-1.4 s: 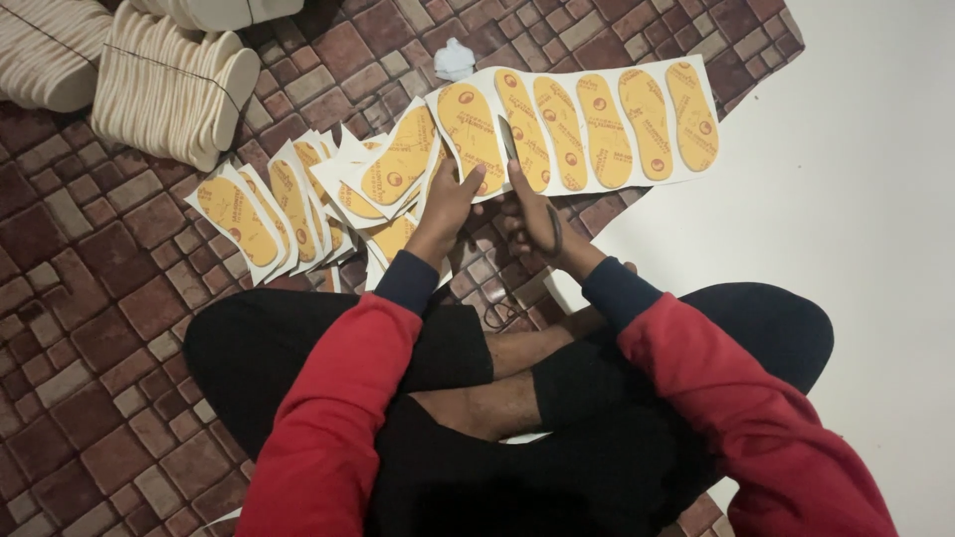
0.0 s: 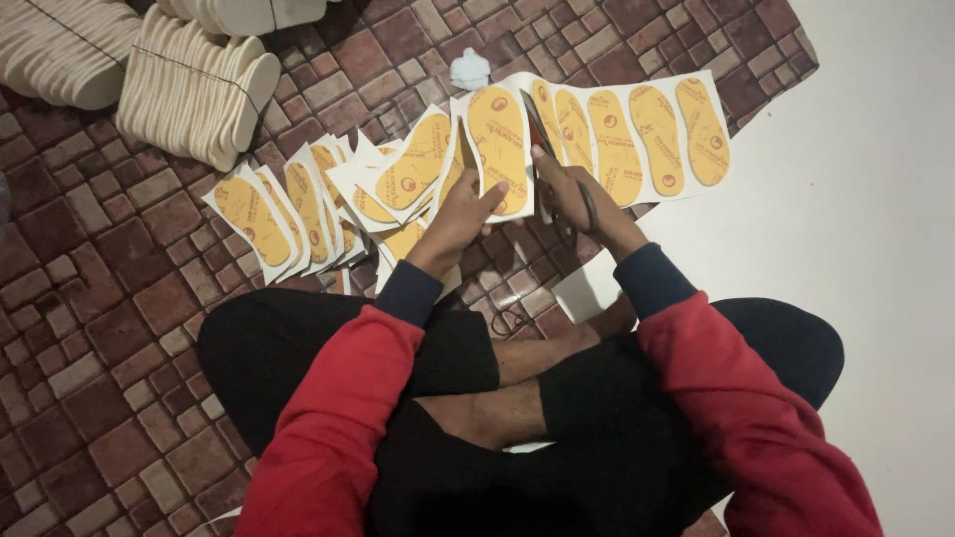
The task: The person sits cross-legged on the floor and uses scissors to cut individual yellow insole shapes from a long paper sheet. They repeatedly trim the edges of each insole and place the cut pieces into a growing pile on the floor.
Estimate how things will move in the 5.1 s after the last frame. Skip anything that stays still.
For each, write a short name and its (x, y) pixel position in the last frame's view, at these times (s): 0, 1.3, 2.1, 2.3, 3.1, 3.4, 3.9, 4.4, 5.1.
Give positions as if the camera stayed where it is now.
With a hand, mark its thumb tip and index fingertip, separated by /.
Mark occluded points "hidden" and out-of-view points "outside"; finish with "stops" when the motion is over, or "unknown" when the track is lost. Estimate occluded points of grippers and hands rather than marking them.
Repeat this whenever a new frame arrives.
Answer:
scissors: (549, 161) (558, 174) (511, 256) (512, 242) (518, 224) (527, 215) (529, 206) (534, 193) (542, 176)
long sheet of yellow insoles: (627, 142) (601, 149) (577, 142) (575, 140) (579, 152) (579, 154) (583, 165) (583, 167) (603, 174)
cut yellow insole piece: (500, 149) (439, 144) stops
left hand: (510, 181)/(502, 182) (535, 196)/(522, 212) (495, 176)/(486, 176) (490, 172)/(467, 170) (484, 164)/(460, 164) (493, 175)/(478, 174) (488, 170)/(469, 167) (484, 170)/(461, 168) (489, 174)/(484, 173)
right hand: (526, 150)/(535, 207) (522, 210)/(543, 205) (508, 245)/(489, 287) (507, 225)/(483, 266) (519, 213)/(500, 253) (530, 198)/(505, 242) (515, 196)/(509, 242) (513, 182)/(512, 230) (511, 159)/(504, 214)

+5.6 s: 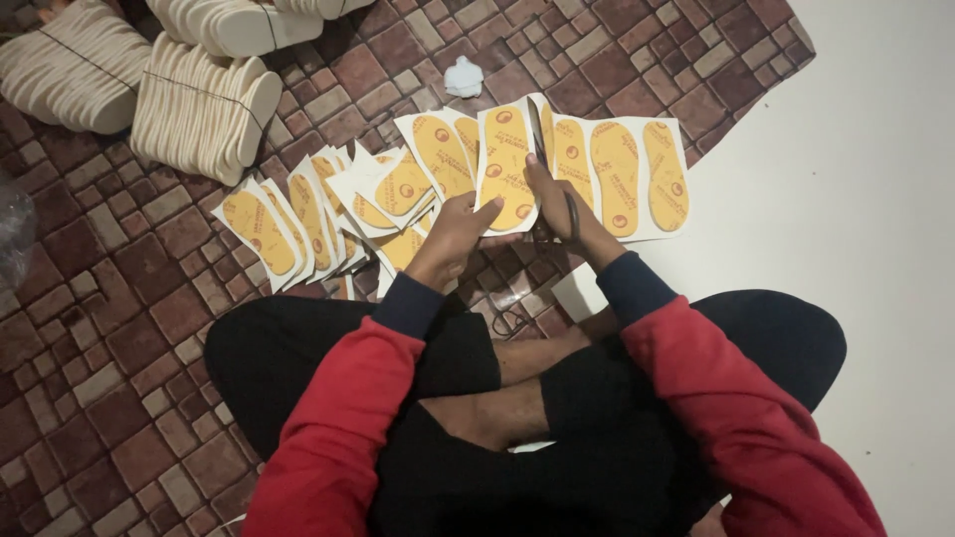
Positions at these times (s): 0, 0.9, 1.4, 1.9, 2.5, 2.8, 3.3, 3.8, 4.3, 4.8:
scissors: (543, 164) (554, 168) (520, 199) (541, 210) (517, 242) (519, 236) (522, 232) (527, 226) (523, 225) (528, 213)
long sheet of yellow insoles: (612, 176) (590, 182) (590, 181) (564, 173) (548, 166) (548, 165) (549, 169) stops
cut yellow insole piece: (506, 166) (461, 169) (465, 172) (440, 178) stops
left hand: (502, 193)/(501, 194) (467, 199)/(443, 188) (492, 203)/(473, 203) (492, 190)/(496, 198) (495, 173)/(487, 174) (488, 175)/(475, 172) (492, 177)/(482, 176) (491, 177)/(483, 180) (502, 179)/(480, 179) (493, 185)/(486, 185)
right hand: (507, 152)/(506, 208) (528, 191)/(550, 210) (512, 227)/(536, 222) (482, 223)/(505, 253) (506, 236)/(492, 278) (510, 226)/(499, 275) (495, 228)/(495, 263) (511, 220)/(498, 254) (488, 202)/(475, 232) (506, 201)/(494, 238)

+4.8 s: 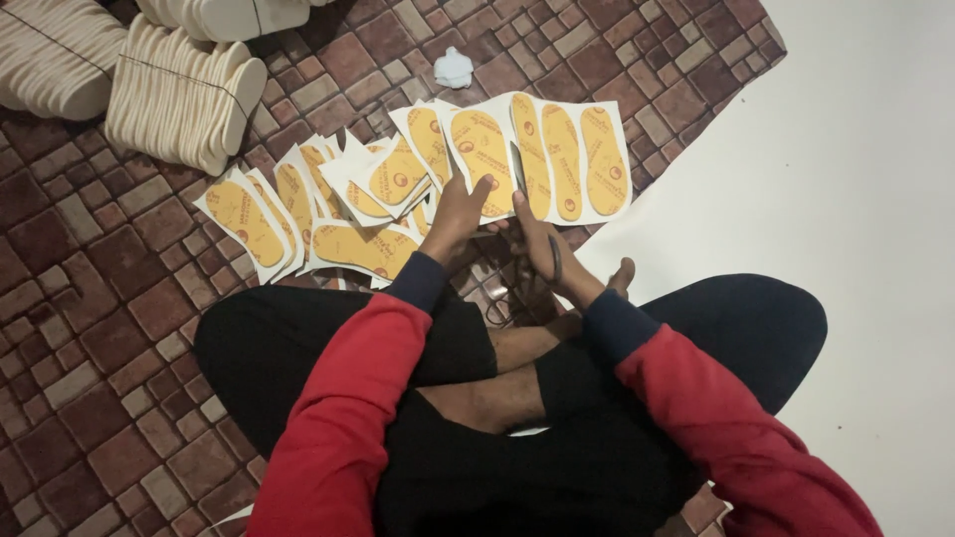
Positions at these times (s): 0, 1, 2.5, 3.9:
scissors: (524, 198) (528, 172) (556, 158) (506, 228)
long sheet of yellow insoles: (546, 160) (559, 155) (545, 172) (471, 128)
cut yellow insole piece: (482, 161) (488, 160) (439, 142) (471, 212)
left hand: (485, 173)/(477, 175) (492, 174)/(489, 181) (456, 180)/(429, 167) (460, 158)/(451, 145)
right hand: (503, 185)/(488, 225) (506, 157)/(505, 225) (523, 173)/(549, 189) (504, 218)/(497, 271)

